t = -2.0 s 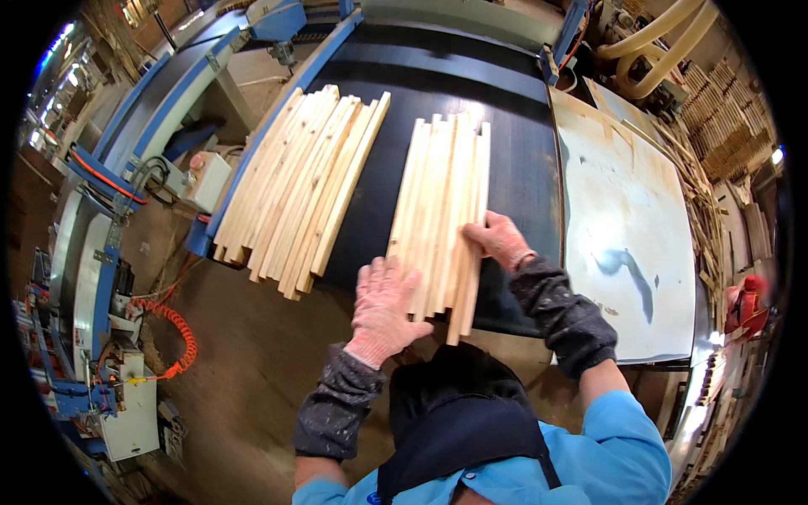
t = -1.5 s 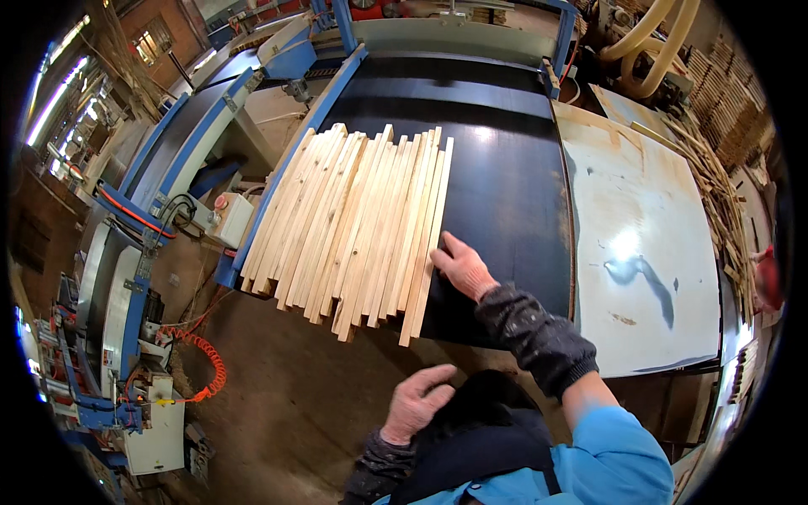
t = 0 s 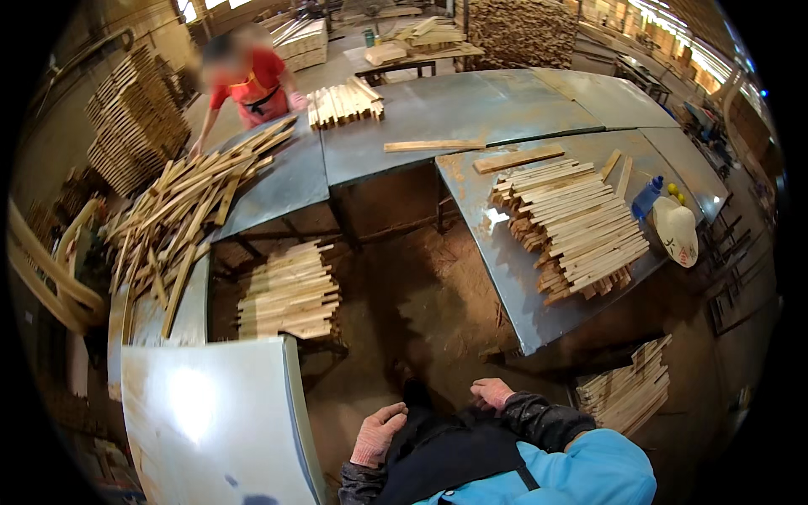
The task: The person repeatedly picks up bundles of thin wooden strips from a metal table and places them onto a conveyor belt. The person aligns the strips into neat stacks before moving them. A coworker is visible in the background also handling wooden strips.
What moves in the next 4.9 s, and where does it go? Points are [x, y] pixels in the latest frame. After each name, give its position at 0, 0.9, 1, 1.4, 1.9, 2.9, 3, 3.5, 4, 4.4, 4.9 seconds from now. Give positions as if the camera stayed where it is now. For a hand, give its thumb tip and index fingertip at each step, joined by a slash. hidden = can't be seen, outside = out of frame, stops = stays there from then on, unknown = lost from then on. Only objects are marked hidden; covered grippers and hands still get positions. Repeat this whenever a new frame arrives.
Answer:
single flat wooden strip: [433, 145] [433, 145] [433, 145] [437, 156] [532, 127] [605, 221] [610, 223] [608, 205] stops
left hand: [403, 415]/[404, 405] [376, 260]/[375, 265] [380, 251]/[380, 257] [391, 230]/[389, 238] [417, 198]/[416, 204] [446, 207]/[441, 214] [446, 212]/[440, 219] [448, 207]/[444, 215] [403, 201]/[403, 210] [366, 205]/[367, 214] [364, 207]/[364, 217]
right hand: [472, 388]/[471, 392] [438, 190]/[442, 189] [439, 169]/[443, 163] [446, 159]/[445, 157] [536, 153]/[538, 153] [632, 252]/[636, 253] [629, 252]/[633, 252] [619, 218]/[625, 212] [508, 153]/[512, 151] [428, 147]/[432, 146] [381, 105]/[391, 96]

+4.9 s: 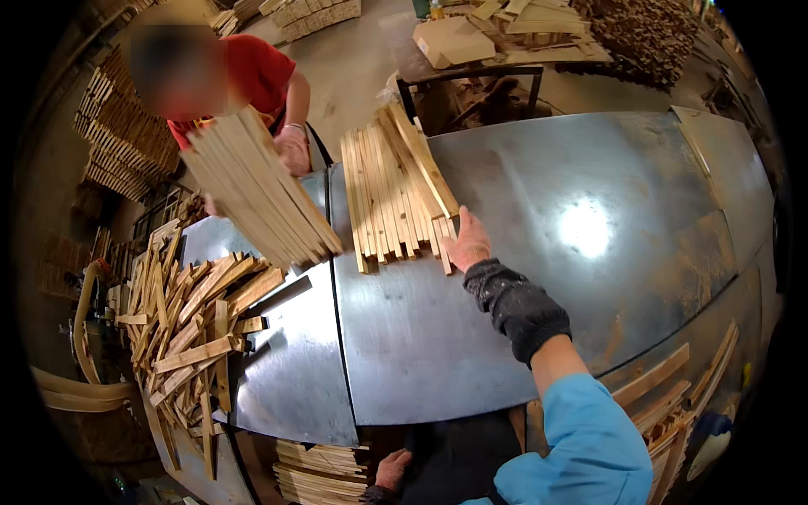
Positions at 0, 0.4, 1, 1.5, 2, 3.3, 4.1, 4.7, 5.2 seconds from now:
pair of wooden strips: [420, 159] [412, 157] [432, 263] [417, 395] [366, 439] [311, 473] [328, 464] hidden hidden
left hand: [408, 454]/[408, 451] [421, 456]/[425, 455] [424, 375]/[429, 370] [438, 408]/[437, 399] [375, 436]/[384, 431] [348, 493]/[352, 486] outside/[374, 503] [367, 451]/[365, 439] [459, 341]/[447, 330]
right hand: [446, 238]/[465, 208] [429, 217]/[438, 186] [453, 330]/[452, 304] [459, 458]/[456, 436] [408, 491]/[402, 459] [359, 487]/[347, 468] [361, 477]/[358, 465] [430, 445]/[434, 428] [533, 296]/[558, 267]

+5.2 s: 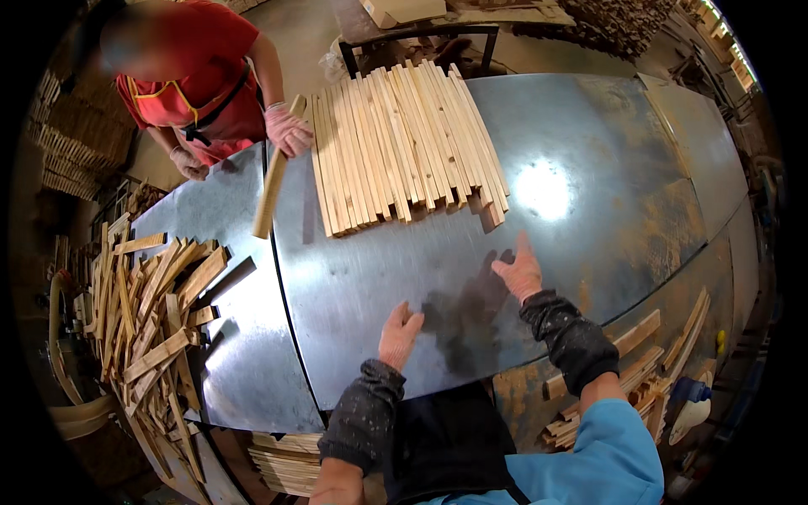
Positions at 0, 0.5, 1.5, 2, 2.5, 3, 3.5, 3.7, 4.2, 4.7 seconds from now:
wide bundle of pale wooden strips: [436, 141] [438, 136] [464, 192] [480, 263] [480, 266] [476, 260] [476, 260] [476, 260] [476, 260] [457, 270]
single brownish wooden strip: hidden hidden hidden hidden [498, 289] [515, 296] [500, 312] [483, 307] [535, 273] [623, 434]
left hand: [419, 315]/[406, 303] [417, 221]/[392, 216] [432, 302]/[414, 273] [412, 364]/[390, 339] [503, 353]/[487, 332] [504, 351]/[484, 334] [502, 355]/[491, 344] [491, 355]/[483, 341] [515, 357]/[512, 341] [396, 291]/[375, 278]
right hand: [497, 265]/[523, 234] [495, 226]/[508, 189] [510, 259]/[527, 241] [507, 333]/[519, 305] [513, 329]/[513, 314] [519, 330]/[510, 321] [530, 326]/[523, 315] [505, 328]/[523, 310] [518, 319]/[519, 311] [631, 432]/[617, 433]

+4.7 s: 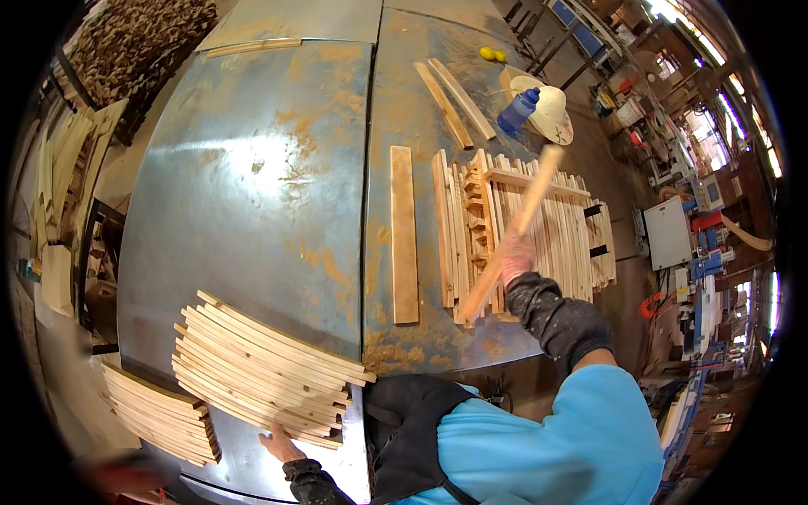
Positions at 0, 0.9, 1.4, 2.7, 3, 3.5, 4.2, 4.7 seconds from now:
wide bundle of pale wooden strips: [265, 366] [261, 368] [260, 370] outside [592, 480] [591, 496] [604, 504] [620, 501]
single brownish wooden strip: [511, 235] [503, 200] hidden hidden hidden hidden hidden hidden
few long pale wooden strips: hidden hidden hidden hidden hidden [613, 478] [638, 483] [631, 485]
left hand: [273, 422]/[263, 429] [281, 417]/[272, 423] [267, 405]/[255, 411] [574, 498]/outside [616, 462]/[609, 464] [610, 482]/[607, 480] [636, 487]/[629, 490] [631, 491]/[624, 495]
right hand: [513, 225]/[507, 240] [473, 195]/[474, 181] [268, 331]/[279, 306] outside [571, 504]/outside outside outside [621, 503]/outside

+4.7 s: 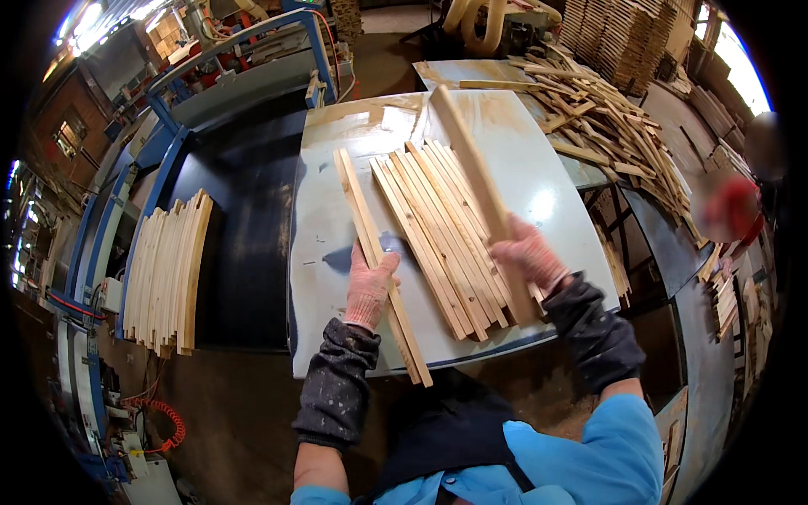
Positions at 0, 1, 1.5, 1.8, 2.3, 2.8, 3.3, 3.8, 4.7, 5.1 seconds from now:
wide bundle of pale wooden strips: [444, 242] [426, 222] [380, 232] [390, 225] hidden hidden hidden hidden hidden hidden
single pale wooden strip: hidden hidden [437, 215] [463, 226] [639, 380] [548, 453] [524, 455] [518, 467] hidden hidden
few long pale wooden strips: [380, 265] [370, 227] hidden hidden hidden hidden hidden hidden hidden hidden
left hand: [399, 254]/[379, 239] [395, 242]/[356, 217] [355, 263]/[317, 240] [351, 245]/[331, 221] [590, 316]/[592, 310] [615, 321]/[613, 321] [615, 315]/[612, 315] [597, 334]/[591, 329] [600, 335]/[593, 333] [622, 288]/[618, 291]
right hand: [498, 249]/[493, 223] [482, 230]/[480, 216] [427, 236]/[435, 221] [458, 244]/[462, 236] [620, 380]/[625, 384] [553, 444]/[541, 445] [525, 443]/[516, 441] [519, 452]/[510, 450] [538, 433]/[532, 439] [601, 364]/[597, 364]

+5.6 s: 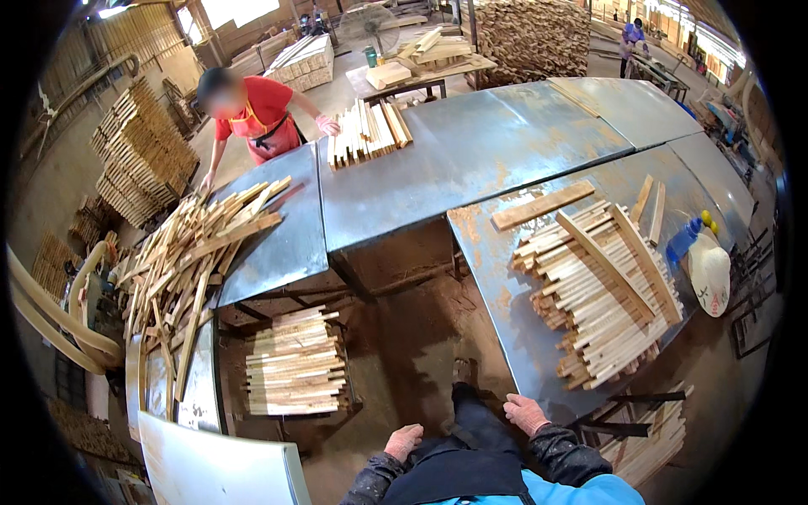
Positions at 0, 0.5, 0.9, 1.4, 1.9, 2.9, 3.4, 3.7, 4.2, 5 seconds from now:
single brownish wooden strip: [606, 264] [606, 264] [606, 264] [606, 264] [606, 264] [606, 264] [606, 264] [606, 264] [602, 266] [609, 290]
small bunch of wooden strips: [366, 120] [366, 120] [366, 120] [360, 119] [358, 124] [391, 142] [470, 134] [562, 172] [617, 293] [621, 292]
left hand: [420, 427]/[422, 429] [399, 321]/[404, 324] [390, 225]/[386, 229] [374, 146]/[354, 146] [370, 150]/[361, 151] [403, 179]/[401, 179] [455, 185]/[462, 179] [494, 233]/[512, 222] [560, 260]/[585, 254] [567, 279]/[588, 265]
right hand: [505, 406]/[506, 397] [466, 289]/[468, 287] [448, 245]/[451, 249] [437, 216]/[442, 224] [418, 201]/[422, 211] [402, 173]/[400, 181] [459, 177]/[464, 179] [510, 206]/[530, 216] [566, 280]/[573, 298] [582, 293]/[596, 292]

